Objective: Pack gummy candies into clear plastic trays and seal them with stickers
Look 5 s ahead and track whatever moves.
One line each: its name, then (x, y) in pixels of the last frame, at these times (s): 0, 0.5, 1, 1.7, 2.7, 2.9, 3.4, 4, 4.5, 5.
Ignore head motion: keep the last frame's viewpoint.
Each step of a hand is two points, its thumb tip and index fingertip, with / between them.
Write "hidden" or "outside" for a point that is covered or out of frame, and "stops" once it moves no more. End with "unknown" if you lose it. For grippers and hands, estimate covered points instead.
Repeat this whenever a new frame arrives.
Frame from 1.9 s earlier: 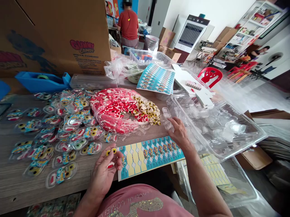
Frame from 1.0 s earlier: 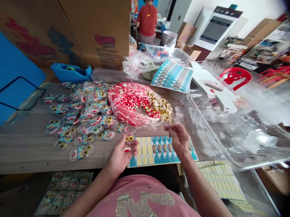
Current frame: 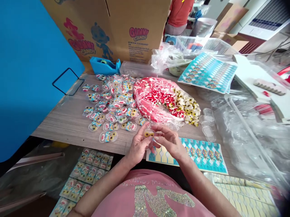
clear plastic tray filled with gummy eyes and mouth: (149, 137) (139, 133) (140, 133) (138, 131) (139, 130) (139, 129) (148, 139) (145, 136) (149, 136) (158, 133)
clear plastic tray lid: (149, 137) (139, 133) (140, 133) (138, 131) (139, 130) (139, 129) (148, 139) (145, 136) (149, 136) (158, 133)
blue cartoon sticker strip: (177, 149) (177, 149) (177, 149) hidden hidden hidden hidden hidden (216, 125) (171, 106)
left hand: (154, 136)/(149, 122) (145, 132)/(144, 132) (145, 130)/(144, 131) (142, 127)/(142, 128) (143, 126)/(143, 127) (144, 126)/(143, 129) (152, 138)/(152, 137) (150, 136)/(149, 137) (154, 137)/(153, 139) (163, 137)/(163, 137)
right hand: (153, 138)/(152, 128) (156, 133)/(156, 130) (154, 136)/(151, 135) (153, 135)/(151, 132) (152, 133)/(150, 136) (154, 135)/(151, 138) (163, 144)/(159, 144) (154, 145)/(152, 146) (199, 130)/(202, 127) (166, 131)/(178, 111)

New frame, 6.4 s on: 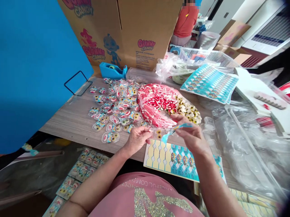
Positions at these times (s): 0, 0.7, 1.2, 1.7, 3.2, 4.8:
clear plastic tray filled with gummy eyes and mouth: (155, 133) (155, 134) (154, 135) (151, 137) (145, 131) hidden
clear plastic tray lid: (155, 133) (155, 134) (154, 135) (151, 137) (145, 131) hidden
blue cartoon sticker strip: (174, 129) (158, 137) (156, 138) (153, 139) (148, 132) hidden
left hand: (152, 134)/(152, 135) (157, 135)/(155, 137) (155, 137)/(153, 139) (151, 137)/(151, 141) (144, 132)/(144, 134) unknown
right hand: (175, 129)/(175, 127) (161, 136)/(158, 136) (159, 136)/(157, 138) (160, 138)/(156, 137) (157, 142)/(155, 143) (184, 137)/(181, 133)

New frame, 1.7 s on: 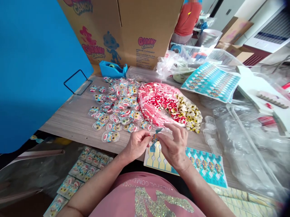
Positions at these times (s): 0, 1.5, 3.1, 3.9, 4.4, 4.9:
clear plastic tray filled with gummy eyes and mouth: (153, 136) (146, 131) hidden (103, 116) (101, 124) (101, 124)
clear plastic tray lid: (153, 136) (146, 131) hidden (103, 116) hidden hidden
blue cartoon sticker strip: (154, 139) (149, 132) hidden (103, 116) (101, 123) (101, 123)
left hand: (153, 137)/(153, 140) (146, 131)/(145, 134) unknown
right hand: (162, 138)/(157, 137) (158, 142)/(157, 143) (185, 137)/(183, 133) (193, 136)/(191, 132) (166, 142)/(164, 142) (134, 162)/(133, 160)

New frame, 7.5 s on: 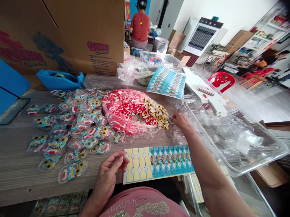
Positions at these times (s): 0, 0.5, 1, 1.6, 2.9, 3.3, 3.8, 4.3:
clear plastic tray base: (172, 119) (171, 120) (132, 151) (124, 145) (124, 153) (120, 150) (121, 148) (121, 151)
yellow gummy eyes: hidden hidden hidden (144, 117) (124, 149) (120, 146) stops
left hand: (124, 157)/(125, 155) (125, 159)/(127, 158) (130, 143)/(133, 137) (121, 138)/(125, 135) (124, 146)/(125, 143) (125, 146)/(124, 141) (118, 142)/(121, 138) (117, 142)/(122, 138)
right hand: (174, 119)/(173, 119) (175, 118)/(173, 118) (135, 151)/(134, 154) (145, 116)/(144, 117) (131, 151)/(125, 152) (129, 145)/(124, 147) (142, 113)/(143, 116) (126, 157)/(122, 154)

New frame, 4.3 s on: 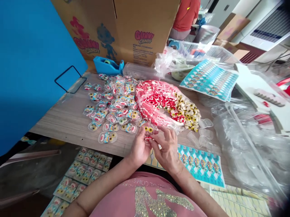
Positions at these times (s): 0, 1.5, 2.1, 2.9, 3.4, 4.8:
clear plastic tray base: (148, 134) (150, 138) (148, 138) (153, 143) (155, 145) (163, 153)
yellow gummy eyes: (149, 129) (152, 133) (149, 132) (154, 137) (156, 143) (165, 153)
red and white gummy mouth: (148, 138) (149, 142) (147, 142) (152, 148) hidden hidden
clear plastic tray lid: hidden (195, 135) (155, 139) (154, 143) (155, 145) (163, 153)
left hand: (146, 125)/(150, 124) (151, 130)/(154, 128) (144, 127)/(152, 128) (148, 131)/(158, 134) (160, 149)/(164, 137) (167, 153)/(163, 153)
right hand: (152, 140)/(148, 137) (196, 135)/(194, 140) (158, 137)/(158, 141) (160, 142)/(155, 138) (158, 142)/(157, 139) (174, 150)/(174, 141)

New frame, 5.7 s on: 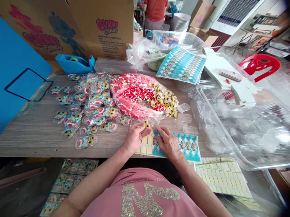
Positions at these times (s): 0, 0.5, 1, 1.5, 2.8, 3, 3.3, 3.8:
clear plastic tray base: (145, 127) (145, 126) (145, 126) (148, 127) (149, 130) (152, 130) (148, 128) (153, 137)
yellow gummy eyes: (147, 124) (146, 124) (146, 124) (150, 126) (151, 128) (154, 129) (150, 126) hidden
clear plastic tray lid: (145, 127) (145, 126) (145, 126) (148, 127) (149, 130) (152, 130) (148, 128) (153, 137)
blue cartoon sticker strip: (155, 142) (155, 142) (155, 142) (155, 142) (156, 142) (157, 142) (162, 142) (160, 120)
left hand: (147, 125)/(145, 124) (147, 124)/(145, 124) (146, 124)/(145, 124) (149, 126)/(148, 125) (152, 131)/(150, 127) (151, 133)/(150, 128) (150, 130)/(147, 127) (159, 138)/(158, 137)
right hand: (156, 135)/(154, 129) (157, 136)/(154, 131) (158, 130)/(154, 132) (163, 133)/(159, 134) (160, 138)/(160, 133) (157, 139)/(158, 139) (165, 143)/(163, 144) (164, 122)/(163, 120)

